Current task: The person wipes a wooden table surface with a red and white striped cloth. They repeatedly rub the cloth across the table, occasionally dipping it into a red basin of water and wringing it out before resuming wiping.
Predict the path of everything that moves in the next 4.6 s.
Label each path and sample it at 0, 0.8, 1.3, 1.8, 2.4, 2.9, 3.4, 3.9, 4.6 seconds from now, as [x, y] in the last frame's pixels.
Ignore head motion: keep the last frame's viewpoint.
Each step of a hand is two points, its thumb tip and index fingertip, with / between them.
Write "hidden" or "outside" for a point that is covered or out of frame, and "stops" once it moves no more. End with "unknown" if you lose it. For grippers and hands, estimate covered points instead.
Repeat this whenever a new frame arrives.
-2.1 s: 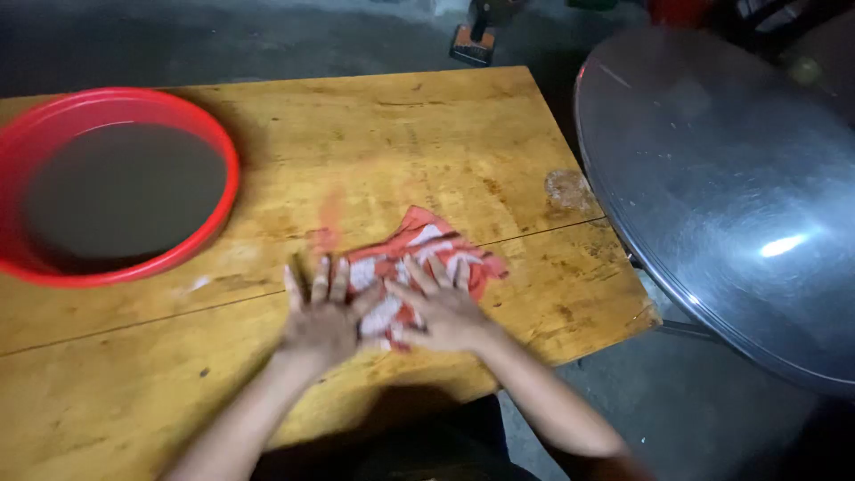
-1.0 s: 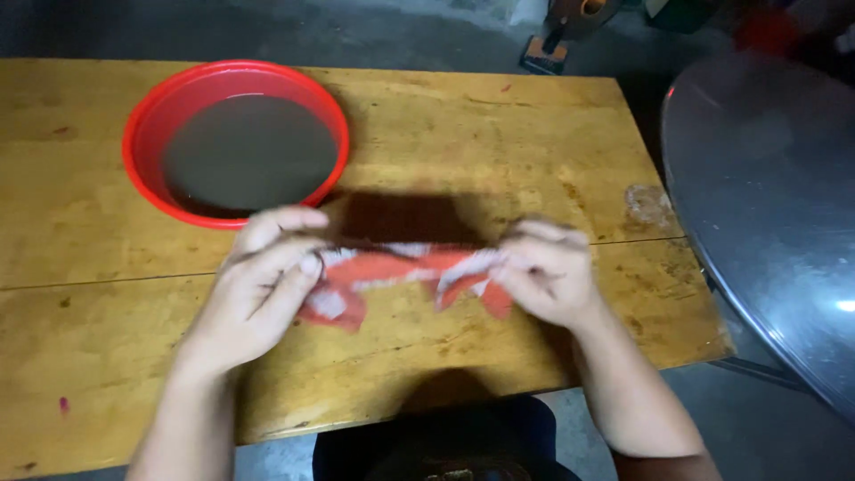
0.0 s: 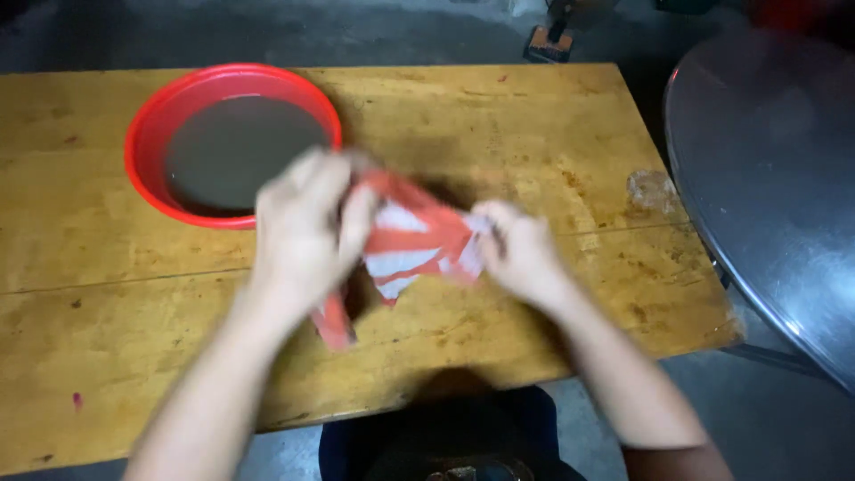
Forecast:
red and white striped cloth: [405, 243] [437, 292] [413, 224] [448, 282] [492, 285] [525, 230] [538, 281] [554, 241] [561, 242]
left hand: [372, 185]/[374, 175] [430, 337]/[426, 287] [409, 222]/[401, 195] [456, 308]/[451, 266] [502, 327]/[496, 275] [533, 231]/[532, 205] [547, 313]/[545, 279] [556, 248]/[558, 222] [543, 267]/[551, 246]
right hand: [486, 240]/[475, 216] [439, 358]/[435, 297] [418, 246]/[417, 207] [463, 309]/[463, 264] [511, 334]/[517, 289] [541, 236]/[544, 209] [549, 320]/[557, 276] [563, 250]/[567, 222] [569, 252]/[578, 219]

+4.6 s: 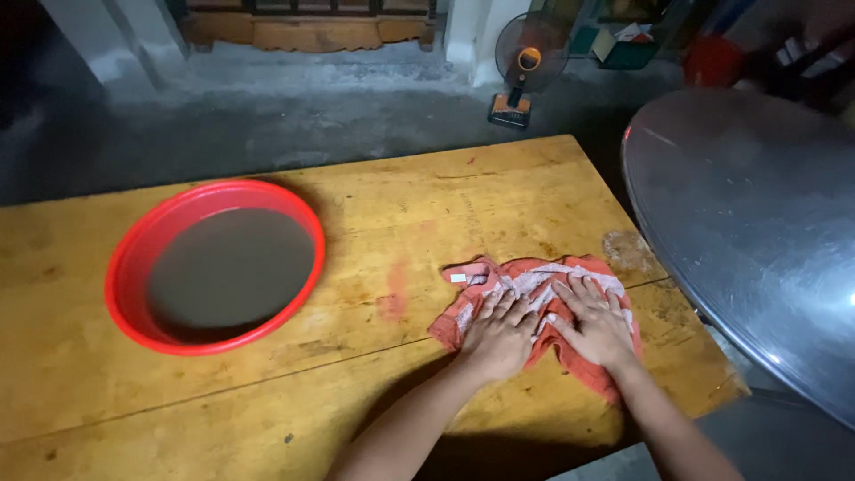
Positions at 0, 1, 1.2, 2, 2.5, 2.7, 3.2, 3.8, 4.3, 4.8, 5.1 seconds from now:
red and white striped cloth: [541, 310] [531, 311] [531, 313] [531, 310] [471, 209] [467, 234] [434, 214] [446, 258] [465, 202] [488, 191] [536, 258]
left hand: [528, 340]/[532, 315] [527, 330]/[527, 308] [526, 333]/[529, 311] [542, 343]/[533, 302] [472, 212]/[465, 196] [470, 251]/[469, 222] [429, 211]/[421, 193] [451, 281]/[446, 251] [465, 207]/[461, 185] [484, 212]/[478, 196] [530, 291]/[539, 266]
right hand: [552, 319]/[553, 283] [540, 317]/[550, 281] [536, 323]/[546, 284] [544, 352]/[548, 302] [480, 211]/[483, 191] [482, 250]/[476, 228] [443, 218]/[441, 196] [468, 291]/[457, 252] [478, 211]/[479, 188] [504, 204]/[512, 180] [559, 303]/[566, 263]

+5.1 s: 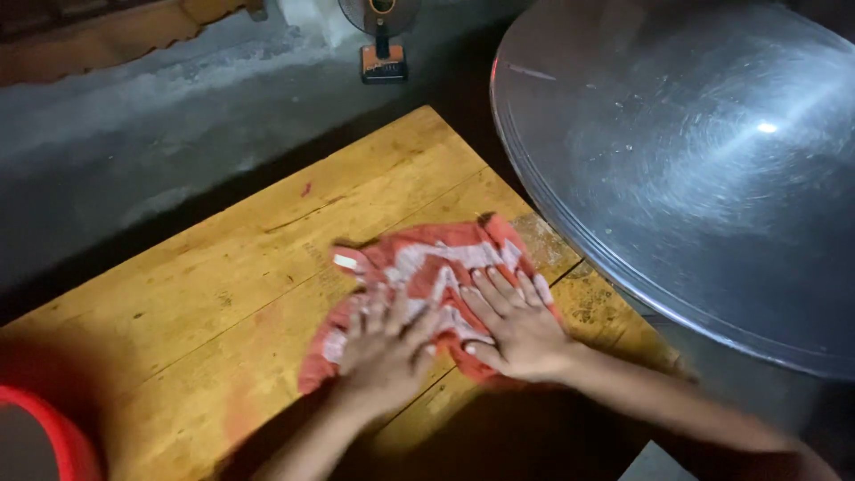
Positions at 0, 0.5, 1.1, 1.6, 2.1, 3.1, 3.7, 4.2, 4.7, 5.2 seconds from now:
red and white striped cloth: [430, 297] [420, 202] [396, 248] [410, 192] [331, 221] [301, 227] [336, 361] [257, 286] [302, 412] [227, 334]
left hand: [431, 346]/[436, 304] [417, 231]/[403, 205] [385, 274]/[382, 240] [419, 229]/[406, 196] [327, 256]/[319, 231] [291, 250]/[272, 218] [336, 441]/[321, 401] [251, 306]/[240, 277] outside/[295, 445] [204, 342]/[183, 315]
right hand: [471, 347]/[467, 289] [428, 191]/[438, 156] [423, 277]/[415, 250] [417, 176]/[433, 147] [345, 243]/[339, 211] [301, 235]/[310, 200] [344, 430]/[336, 365] [263, 292]/[267, 254] outside/[331, 416] [225, 351]/[226, 309]

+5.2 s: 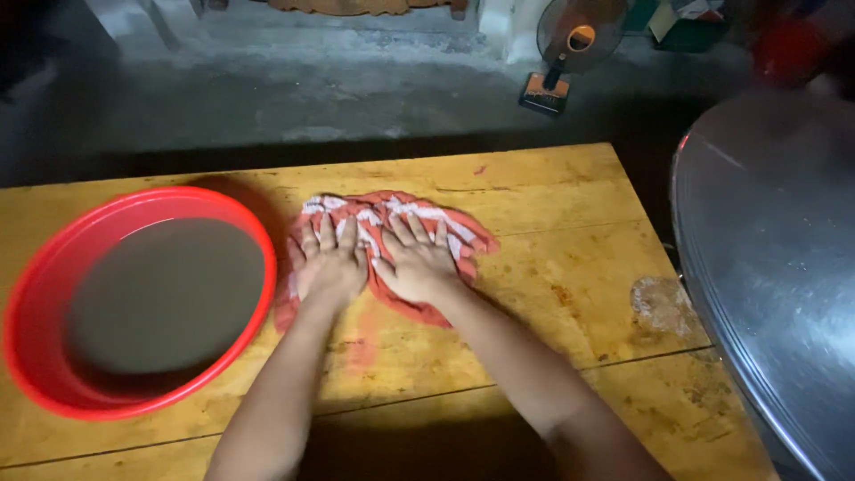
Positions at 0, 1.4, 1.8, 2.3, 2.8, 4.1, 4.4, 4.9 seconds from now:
red and white striped cloth: [377, 250] [371, 193] [389, 244] [441, 325] [458, 220] [540, 227] [560, 297] [627, 391]
left hand: [359, 248]/[350, 220] [352, 182]/[336, 161] [378, 269]/[379, 239] [436, 355]/[434, 309] [449, 224]/[448, 203] [538, 244]/[534, 219] [541, 329]/[542, 298] [612, 442]/[619, 396]
right hand: [375, 262]/[384, 231] [372, 196]/[384, 163] [394, 286]/[407, 249] [447, 373]/[454, 316] [462, 235]/[477, 205] [552, 239]/[565, 211] [572, 332]/[588, 293] [631, 416]/[637, 366]

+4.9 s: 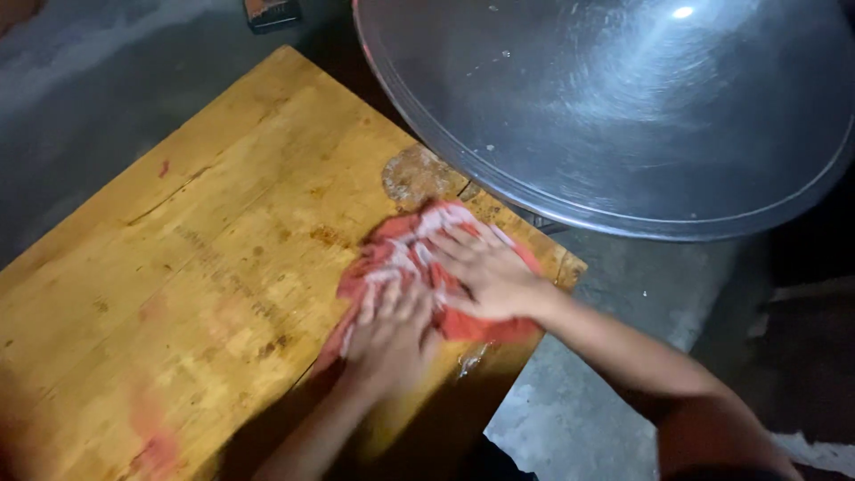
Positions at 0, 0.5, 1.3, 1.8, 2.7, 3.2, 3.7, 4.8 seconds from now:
red and white striped cloth: [427, 278] [462, 271] [437, 380] [382, 302] [282, 341] outside [172, 434] outside
left hand: [438, 331]/[426, 285] [459, 329]/[456, 289] outside/[462, 439] [390, 368]/[384, 321] [295, 404]/[292, 359] outside [184, 478]/[164, 439] outside
right hand: [438, 298]/[426, 249] [505, 286]/[496, 240] [459, 407]/[451, 355] [389, 294]/[382, 251] [290, 324]/[281, 283] outside [180, 430]/[158, 387] outside

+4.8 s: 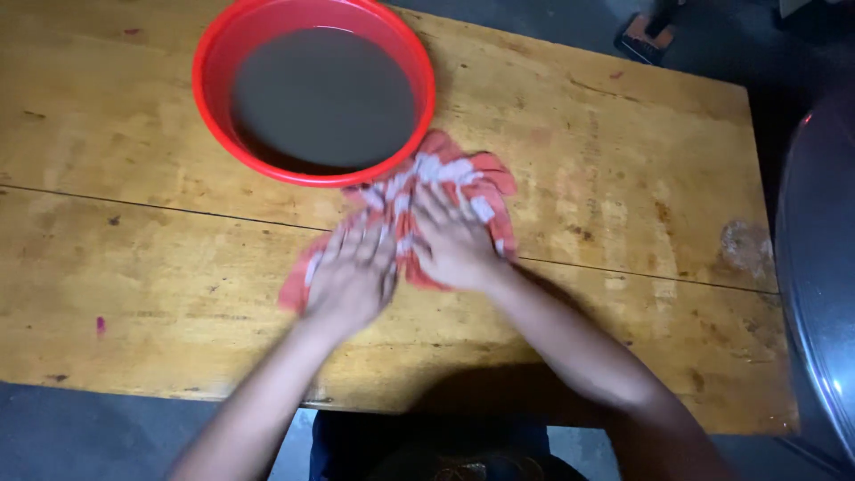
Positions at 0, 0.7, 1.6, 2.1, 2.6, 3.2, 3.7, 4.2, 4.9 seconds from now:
red and white striped cloth: [407, 220] [324, 276] [78, 292] [285, 315] outside [201, 205] [71, 302] outside [188, 229]
left hand: [395, 271]/[386, 228] [311, 301]/[299, 264] [107, 296]/[43, 267] [331, 362]/[319, 311] [31, 287]/outside [251, 239]/[230, 167] [78, 322]/[21, 291] outside [212, 272]/[234, 223]
right hand: [412, 240]/[416, 202] [336, 302]/[329, 252] [332, 359]/[314, 299] [352, 371]/[332, 297] [357, 379]/[324, 312] [332, 356]/[311, 302] [223, 391]/[173, 339] [227, 395]/[175, 343] [227, 388]/[192, 342]

